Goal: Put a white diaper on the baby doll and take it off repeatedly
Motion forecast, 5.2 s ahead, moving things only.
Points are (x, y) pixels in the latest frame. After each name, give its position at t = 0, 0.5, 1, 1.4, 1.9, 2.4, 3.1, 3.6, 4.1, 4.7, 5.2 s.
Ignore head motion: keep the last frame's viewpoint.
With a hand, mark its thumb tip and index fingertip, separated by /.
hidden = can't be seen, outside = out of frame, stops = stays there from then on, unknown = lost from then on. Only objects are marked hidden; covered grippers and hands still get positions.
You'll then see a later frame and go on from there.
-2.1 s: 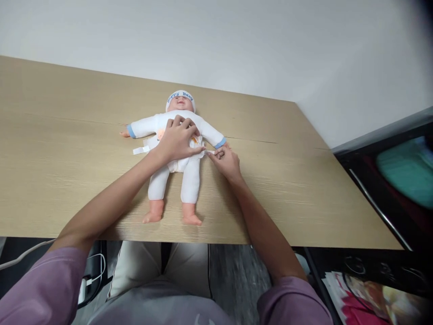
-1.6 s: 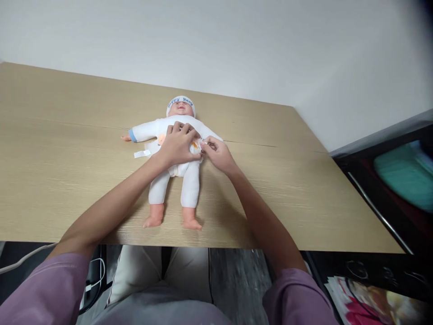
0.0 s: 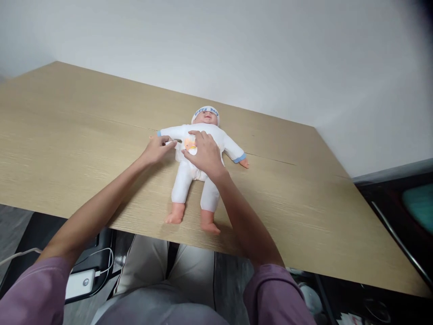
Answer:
left hand: (177, 143)/(171, 151) (190, 135)/(189, 138) (191, 138)/(186, 141) (192, 154)/(187, 155) (197, 175)/(186, 174) (196, 171)/(189, 168) (198, 170)/(191, 170) (196, 170)/(182, 158) (201, 167)/(196, 165) (186, 161)/(183, 157) (185, 137)/(176, 129)
right hand: (185, 150)/(187, 134) (191, 141)/(188, 132) (198, 140)/(193, 130) (215, 167)/(206, 162) (201, 180)/(205, 178) (202, 173)/(205, 169) (199, 178)/(203, 172) (208, 169)/(216, 170) (207, 169)/(208, 175) (221, 176)/(221, 171) (222, 139)/(227, 137)

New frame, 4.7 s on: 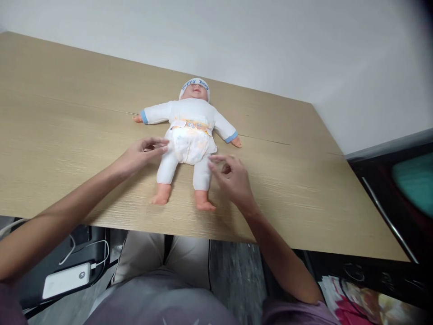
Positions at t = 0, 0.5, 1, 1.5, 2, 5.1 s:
baby doll in white outfit: (191, 129) (189, 128) (207, 301) (175, 311) outside outside
white diaper with orange print: (189, 143) (189, 143) outside (192, 318) outside hidden
left hand: (171, 148)/(169, 144) (171, 122)/(161, 112) (148, 304)/(150, 269) (134, 322)/(126, 301) outside/(188, 313) outside
right hand: (210, 162)/(210, 156) (211, 121)/(217, 118) (241, 240)/(228, 219) (194, 255)/(183, 238) (204, 279)/(199, 279) unknown

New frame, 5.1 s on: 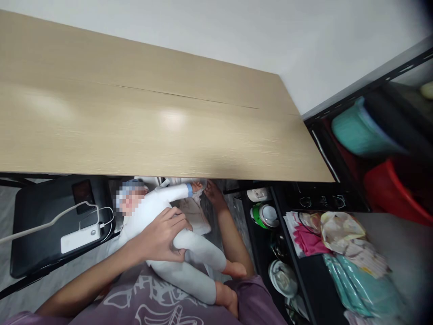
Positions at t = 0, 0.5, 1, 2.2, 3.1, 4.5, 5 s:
baby doll in white outfit: (164, 232) (164, 232) (163, 232) (154, 247) (186, 172) (175, 109) (177, 92)
white diaper with orange print: hidden (183, 208) hidden (186, 219) (186, 219) (186, 219) hidden
left hand: (182, 248)/(190, 232) (183, 248)/(191, 233) (184, 249)/(190, 231) (125, 257)/(117, 239) (154, 160)/(145, 141) (146, 98)/(136, 91) (146, 84)/(132, 75)

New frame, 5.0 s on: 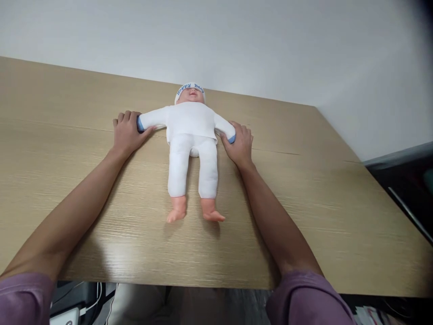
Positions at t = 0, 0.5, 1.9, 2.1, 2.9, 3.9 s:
baby doll in white outfit: (192, 135) (191, 135) (191, 144) stops
white diaper with orange print: hidden hidden (196, 284) (197, 305) (181, 280) (182, 258)
left hand: (156, 128)/(142, 118) (149, 133)/(139, 119) (205, 324)/(195, 297) outside outside/(182, 303) (153, 241)/(173, 221)
right hand: (222, 134)/(229, 124) (226, 141)/(233, 126) (208, 298)/(211, 281) outside/(206, 301) outside/(200, 317) (164, 265)/(172, 227)

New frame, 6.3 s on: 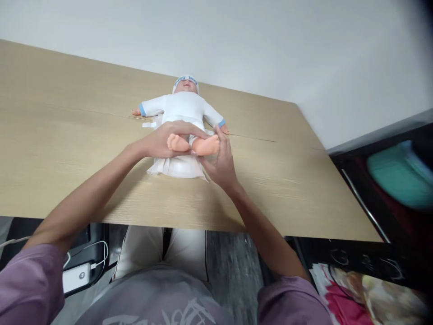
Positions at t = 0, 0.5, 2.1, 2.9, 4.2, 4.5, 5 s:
baby doll in white outfit: (184, 117) (182, 122) (180, 136) stops
white diaper with orange print: (180, 161) (180, 161) (181, 130) (179, 147) (182, 145) (180, 143) (172, 147)
left hand: (198, 154)/(207, 139) (153, 166)/(169, 155) (175, 109)/(169, 123) (205, 144)/(202, 133) (200, 147)/(204, 119) (169, 126)/(165, 116) (150, 147)/(138, 149)
right hand: (198, 152)/(211, 124) (205, 169)/(193, 163) (195, 114)/(193, 123) (206, 148)/(212, 149) (199, 145)/(193, 132) (201, 143)/(194, 129) (162, 134)/(162, 127)

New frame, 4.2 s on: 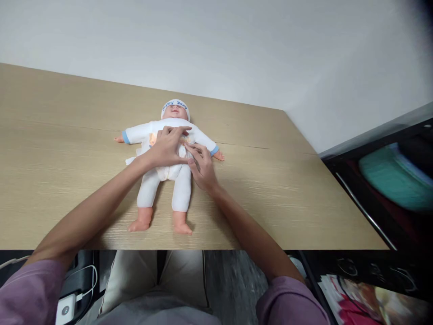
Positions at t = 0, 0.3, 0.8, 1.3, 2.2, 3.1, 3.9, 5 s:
left hand: (191, 160)/(193, 132) (157, 140)/(154, 131) (140, 161)/(127, 164) (161, 137)/(154, 148) (159, 140)/(154, 143) (167, 176)/(155, 175) (165, 173)/(153, 165) (148, 167)/(151, 164)
right hand: (189, 158)/(183, 145) (190, 156)/(183, 142) (151, 148)/(151, 141) (154, 150)/(152, 129) (166, 140)/(158, 129) (172, 179)/(176, 179) (174, 175)/(181, 171) (185, 186)/(183, 176)

